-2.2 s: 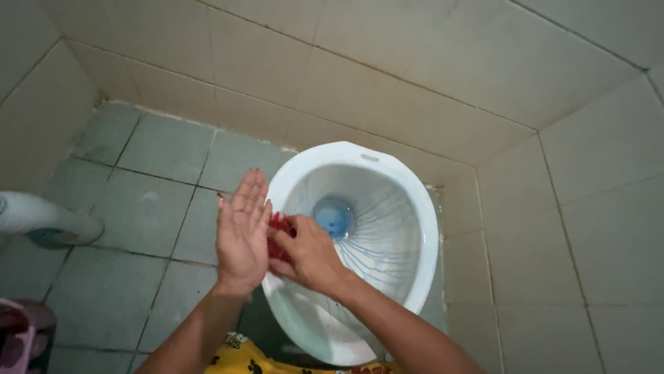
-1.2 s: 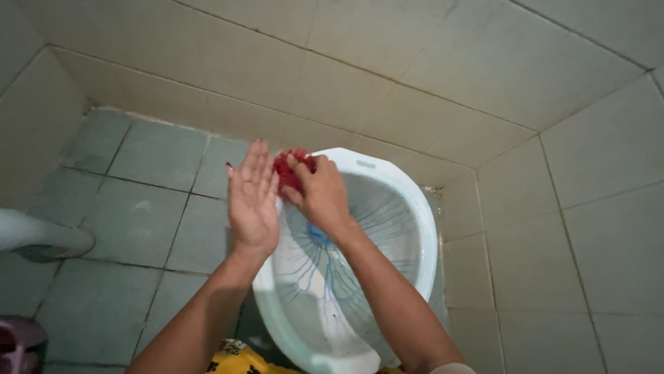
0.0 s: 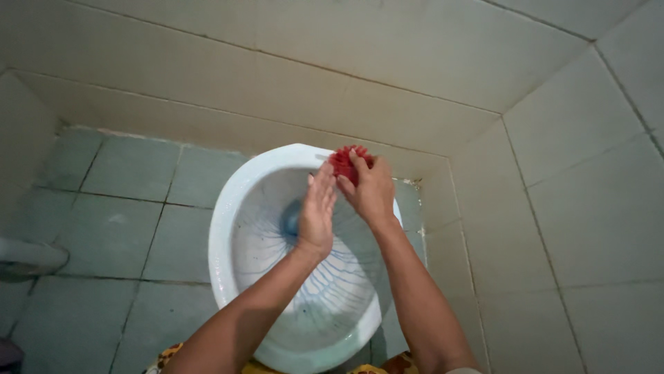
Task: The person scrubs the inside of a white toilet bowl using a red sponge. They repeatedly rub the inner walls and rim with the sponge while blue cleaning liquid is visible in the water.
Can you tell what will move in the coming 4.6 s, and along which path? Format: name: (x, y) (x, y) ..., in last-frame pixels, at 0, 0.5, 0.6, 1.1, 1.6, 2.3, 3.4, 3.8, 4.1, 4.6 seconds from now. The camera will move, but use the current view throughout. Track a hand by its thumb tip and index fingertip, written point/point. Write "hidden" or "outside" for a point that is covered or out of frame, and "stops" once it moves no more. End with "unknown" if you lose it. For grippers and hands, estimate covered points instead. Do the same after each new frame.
red sponge: (351, 166) (382, 195) (386, 206) (387, 263) (349, 330) (264, 335) (226, 208) (240, 175) (261, 161) (317, 154)
left hand: (309, 178)/(328, 164) (348, 204)/(360, 189) (351, 211)/(362, 198) (345, 248)/(352, 233) (319, 260)/(330, 245) (223, 253)/(256, 225) (144, 193)/(185, 164) (170, 175)/(204, 149) (203, 164)/(230, 143) (258, 165)/(279, 148)
right hand: (340, 179)/(353, 152) (371, 211)/(384, 182) (375, 221)/(388, 193) (384, 285)/(390, 248) (354, 361)/(352, 321) (270, 368)/(259, 329) (217, 233)/(213, 194) (232, 198)/(235, 160) (252, 181)/(258, 148) (308, 169)/(319, 138)

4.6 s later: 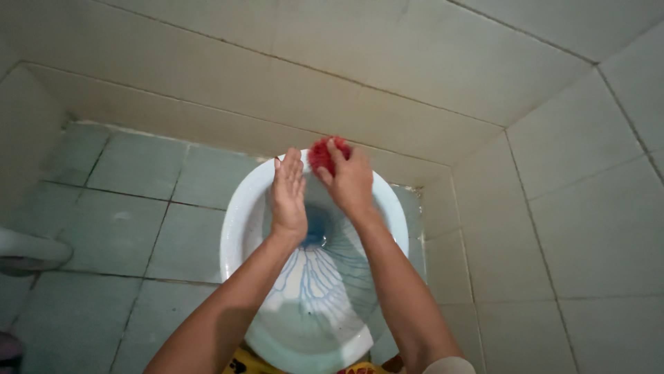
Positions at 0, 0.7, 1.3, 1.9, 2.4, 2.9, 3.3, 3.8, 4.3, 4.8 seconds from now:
red sponge: (329, 157) (386, 201) (392, 280) (324, 345) (266, 315) (258, 235) (259, 190) (277, 159) (317, 157) (356, 166)
left hand: (274, 165)/(292, 150) (343, 197)/(352, 183) (354, 244)/(363, 229) (299, 247)/(317, 230) (218, 233)/(249, 206) (195, 209)/(229, 181) (201, 186)/(231, 161) (232, 169)/(256, 147) unknown
right hand: (319, 172)/(331, 142) (376, 215)/(389, 187) (385, 300)/(392, 264) outside/(315, 332) (266, 342)/(258, 309) (246, 262)/(246, 237) (250, 215)/(250, 185) (269, 181)/(266, 151) (305, 174)/(314, 143) (347, 183)/(359, 154)

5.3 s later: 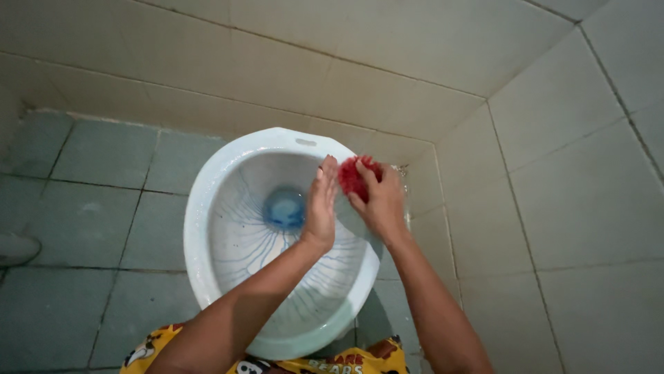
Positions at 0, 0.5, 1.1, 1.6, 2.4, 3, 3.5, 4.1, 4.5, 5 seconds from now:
red sponge: (359, 178) (369, 235) (342, 307) (267, 327) (217, 235) (227, 163) (264, 137) (319, 143) (350, 162) (374, 219)
left hand: (317, 173)/(331, 158) (334, 219)/(344, 201) (279, 231)/(300, 213) (206, 226)/(237, 200) (125, 208)/(167, 173) (155, 165)/(185, 137) (210, 150)/(232, 128) (273, 160)/(286, 142) (308, 173)/(320, 155) (328, 206)/(340, 191)
right hand: (351, 197)/(360, 164) (366, 257)/(368, 222) (351, 335)/(336, 296) (286, 356)/(260, 318) (214, 265)/(203, 225) (217, 187)/(218, 150) (254, 156)/(261, 122) (309, 158)/(321, 128) (339, 177)/(352, 147) (368, 239)/(375, 206)

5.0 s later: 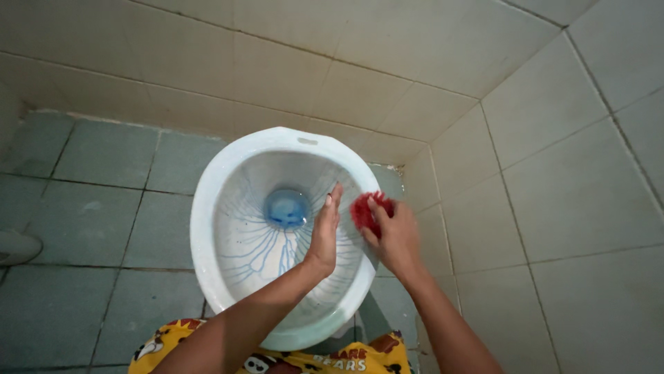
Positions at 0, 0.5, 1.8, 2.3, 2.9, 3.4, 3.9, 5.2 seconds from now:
red sponge: (370, 213) (359, 270) (232, 261) (220, 186) (236, 141) (254, 133) (302, 134) (339, 225)
left hand: (326, 200)/(338, 186) (321, 226)/(337, 214) (159, 197)/(199, 167) (143, 169)/(181, 141) (184, 159)/(208, 130) (214, 161)/(234, 134) (250, 171)/(270, 150) (282, 201)/(297, 190)
right hand: (365, 232)/(372, 200) (358, 296)/(357, 254) (217, 292)/(214, 257) (210, 208)/(206, 187) (229, 161)/(222, 132) (248, 153)/(250, 119) (296, 151)/(303, 119) (339, 235)/(338, 223)

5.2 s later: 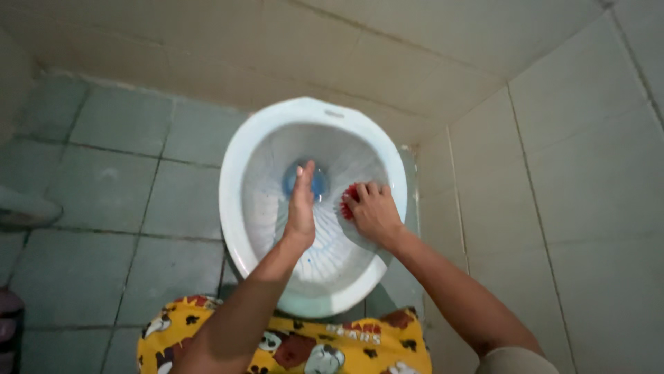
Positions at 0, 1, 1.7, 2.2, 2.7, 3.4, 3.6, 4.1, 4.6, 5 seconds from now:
red sponge: (353, 201) (276, 246) (268, 164) (264, 188) (281, 255) (330, 247) (336, 227) (337, 177) (338, 173) (334, 220)
left hand: (297, 173)/(311, 163) (215, 161)/(256, 145) (201, 160)/(236, 137) (209, 157)/(239, 139) (236, 164)/(262, 153) (302, 194)/(310, 188) (305, 189)/(313, 180) (305, 178)/(316, 169) (304, 179)/(315, 168) (277, 171)/(296, 161)
right hand: (354, 211)/(352, 199) (277, 252)/(282, 221) (264, 165)/(283, 151) (262, 191)/(271, 180) (273, 246)/(282, 230) (325, 266)/(323, 236) (337, 248)/(330, 224) (340, 192)/(329, 177) (337, 189)/(327, 175) (333, 234)/(327, 211)

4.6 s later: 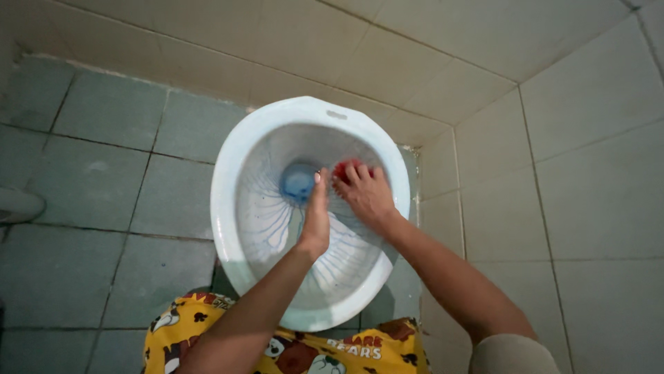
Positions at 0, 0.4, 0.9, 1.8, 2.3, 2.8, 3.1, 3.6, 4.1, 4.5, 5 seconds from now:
red sponge: (348, 176) (342, 222) (292, 260) (285, 162) (275, 170) (288, 263) (318, 241) (348, 205) (343, 168) (343, 196) (318, 235)
left hand: (315, 179)/(326, 169) (289, 170)/(307, 161) (249, 157)/(281, 142) (216, 155)/(250, 135) (219, 153)/(255, 136) (260, 168)/(283, 158) (285, 182)/(303, 174) (296, 184)/(311, 174) (296, 183)/(312, 174) (291, 178)/(309, 170) (273, 166)/(296, 157)
right hand: (346, 191)/(337, 177) (339, 237)/(334, 214) (294, 270)/(298, 237) (291, 154)/(300, 153) (272, 172)/(280, 169) (284, 251)/(289, 228) (306, 265)/(309, 237) (349, 215)/(338, 199) (341, 187)/(331, 171) (344, 208)/(338, 191) (308, 249)/(318, 216)

